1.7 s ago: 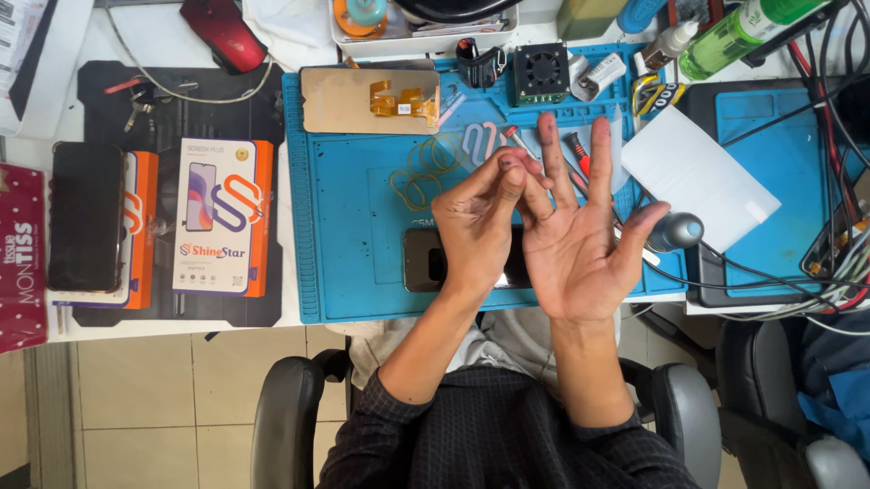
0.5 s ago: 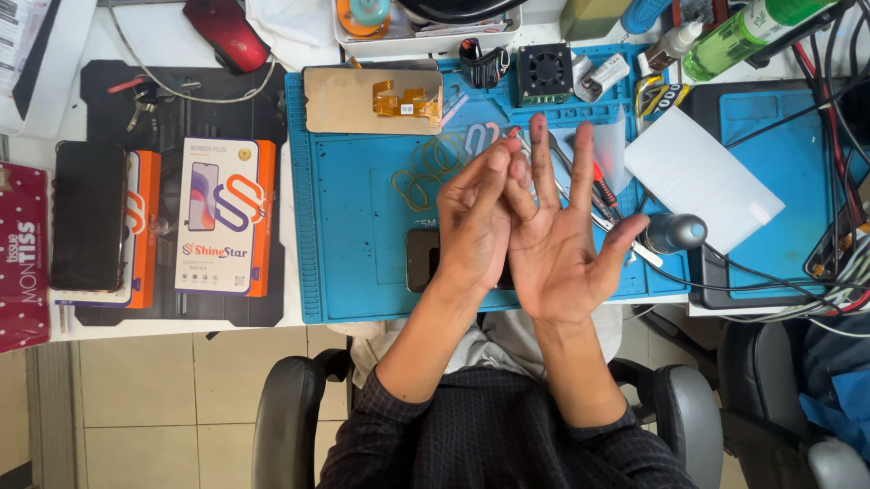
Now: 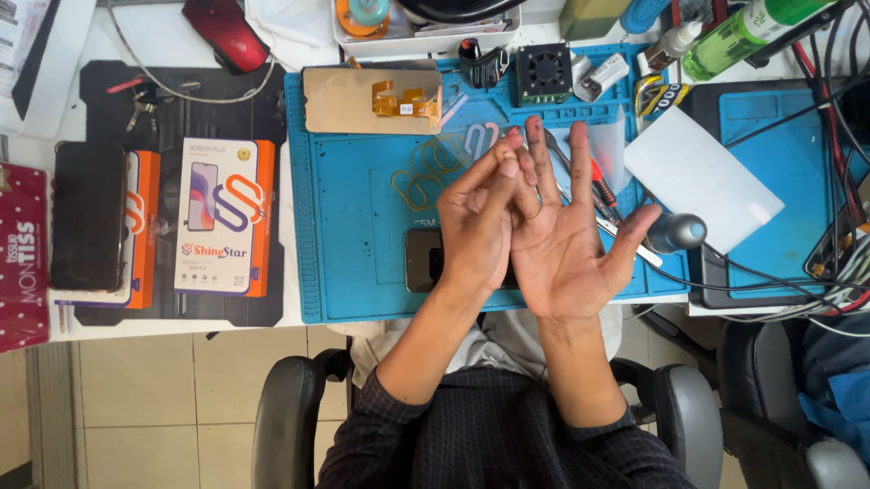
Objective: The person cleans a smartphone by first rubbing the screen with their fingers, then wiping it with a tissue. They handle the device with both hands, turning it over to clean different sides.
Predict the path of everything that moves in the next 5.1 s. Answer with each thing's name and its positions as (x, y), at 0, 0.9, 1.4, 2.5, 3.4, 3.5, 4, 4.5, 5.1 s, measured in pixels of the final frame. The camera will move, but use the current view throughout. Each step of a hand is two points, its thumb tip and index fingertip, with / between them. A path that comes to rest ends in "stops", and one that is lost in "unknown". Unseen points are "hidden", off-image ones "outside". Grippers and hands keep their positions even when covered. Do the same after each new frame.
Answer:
left hand: (509, 169)/(515, 145) (491, 162)/(518, 150) (482, 154)/(521, 162) (478, 159)/(502, 183) (466, 167)/(449, 137) (436, 174)/(407, 112) (404, 217)/(394, 167) (434, 297)/(412, 213) (537, 224)/(519, 181)
right hand: (663, 209)/(578, 126) (664, 206)/(574, 123) (661, 207)/(570, 132) (658, 202)/(556, 133) (541, 182)/(546, 166) (543, 183)/(554, 171) (564, 171)/(564, 160) (552, 178)/(562, 170) (521, 201)/(558, 208)

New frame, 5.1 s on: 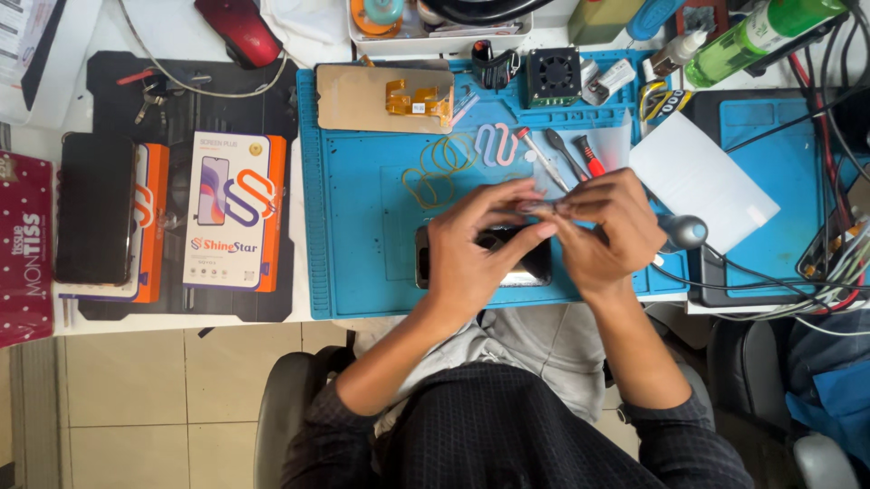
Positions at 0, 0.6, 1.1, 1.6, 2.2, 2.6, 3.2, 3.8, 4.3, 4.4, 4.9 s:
left hand: (546, 226)/(530, 182) (552, 190)/(568, 165) (550, 182)/(546, 140) (526, 175)/(538, 139) (557, 190)/(548, 150) (560, 227)/(569, 220) (551, 252)/(570, 249) (548, 249)/(568, 247) (551, 245)/(574, 235) (551, 250)/(574, 232) (541, 253)/(568, 246)
right hand: (531, 202)/(567, 210) (549, 177)/(589, 212) (558, 183)/(584, 219) (539, 191)/(573, 220) (553, 184)/(582, 214) (541, 228)/(604, 216) (541, 253)/(591, 231) (547, 243)/(574, 221) (547, 239)/(573, 212) (547, 239)/(567, 214) (546, 237)/(558, 216)

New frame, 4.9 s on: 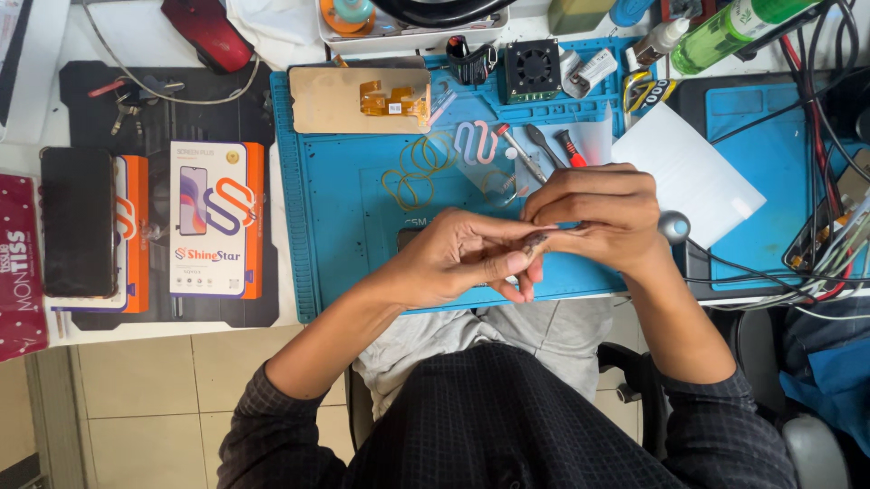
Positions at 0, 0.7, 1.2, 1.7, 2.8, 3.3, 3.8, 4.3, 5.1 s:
left hand: (522, 257)/(551, 247) (536, 242)/(542, 263) (539, 283)/(553, 268) (533, 267)/(541, 263) (524, 215)/(538, 217) (521, 217)/(534, 210) (519, 214)/(525, 224) (525, 206)/(513, 222) (518, 226)/(526, 219)
right hand: (526, 240)/(539, 218) (518, 242)/(534, 220) (530, 278)/(535, 238) (519, 266)/(543, 228) (521, 227)/(563, 202) (514, 219)/(566, 204) (510, 228)/(557, 207) (503, 218)/(549, 202) (509, 227)/(559, 203)

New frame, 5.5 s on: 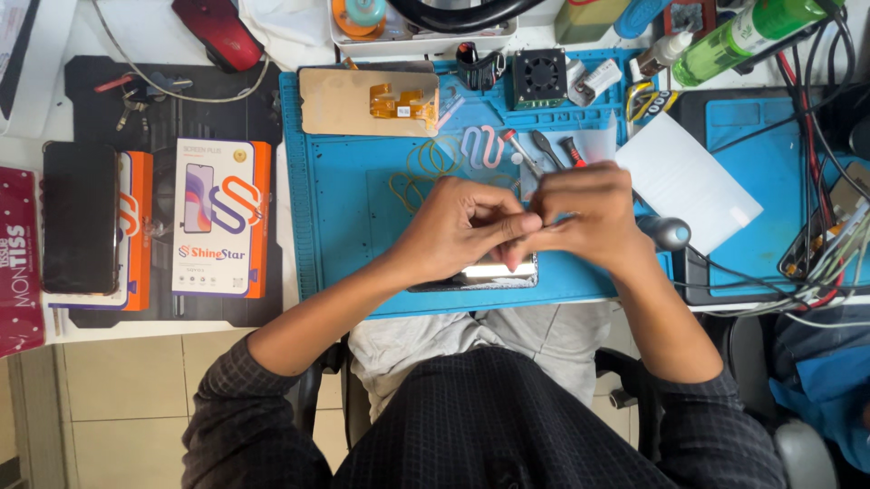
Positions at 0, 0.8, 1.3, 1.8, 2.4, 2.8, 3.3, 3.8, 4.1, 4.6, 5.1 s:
left hand: (537, 224)/(523, 246) (572, 288)/(566, 267) (554, 303)/(563, 287) (556, 299)/(572, 281) (557, 301)/(564, 289) (555, 291)/(559, 282) (555, 295)/(562, 280) (549, 295)/(552, 283) stops
right hand: (505, 255)/(553, 226) (564, 263)/(519, 206) (568, 309)/(535, 200) (570, 316)/(546, 192) (568, 304)/(543, 190) (562, 302)/(545, 188) (562, 292)/(545, 187) (555, 290)/(539, 191) (552, 277)/(543, 190) (555, 286)/(543, 194) (556, 288)/(543, 196)

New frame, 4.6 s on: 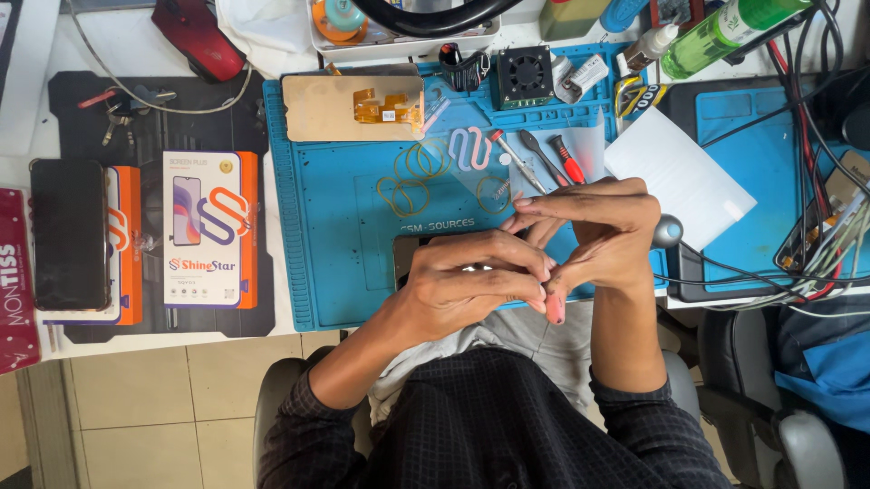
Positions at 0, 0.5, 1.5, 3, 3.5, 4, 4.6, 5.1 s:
left hand: (535, 295)/(545, 291) (537, 293)/(545, 287) (541, 292)/(548, 285) (440, 233)/(427, 199) (416, 312)/(394, 212) (303, 276)/(296, 246) outside unknown
right hand: (546, 290)/(531, 195) (547, 291)/(531, 197) (552, 321)/(526, 193) (574, 153)/(565, 159) (587, 188)/(573, 190) (554, 208)/(547, 195) (576, 227)/(571, 216) (559, 245)/(559, 232)

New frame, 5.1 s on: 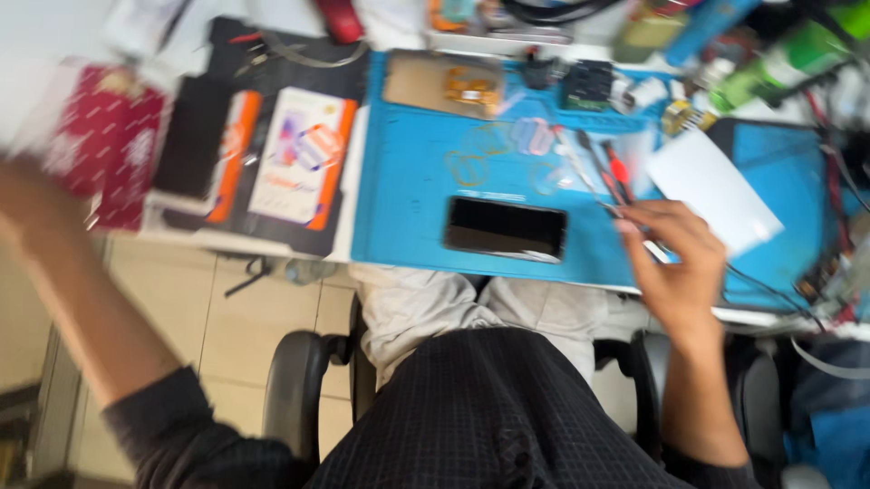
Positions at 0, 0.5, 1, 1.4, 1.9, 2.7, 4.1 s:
white paper tissue: (131, 75) (288, 45) (579, 213) (541, 182) (580, 158) (565, 149) (656, 203)
right hand: (624, 224)/(626, 211) (614, 242)/(624, 217) (626, 251)/(649, 146) (612, 214)/(631, 169) (669, 180)/(677, 157) (648, 201)/(646, 176) (682, 176)/(712, 132)

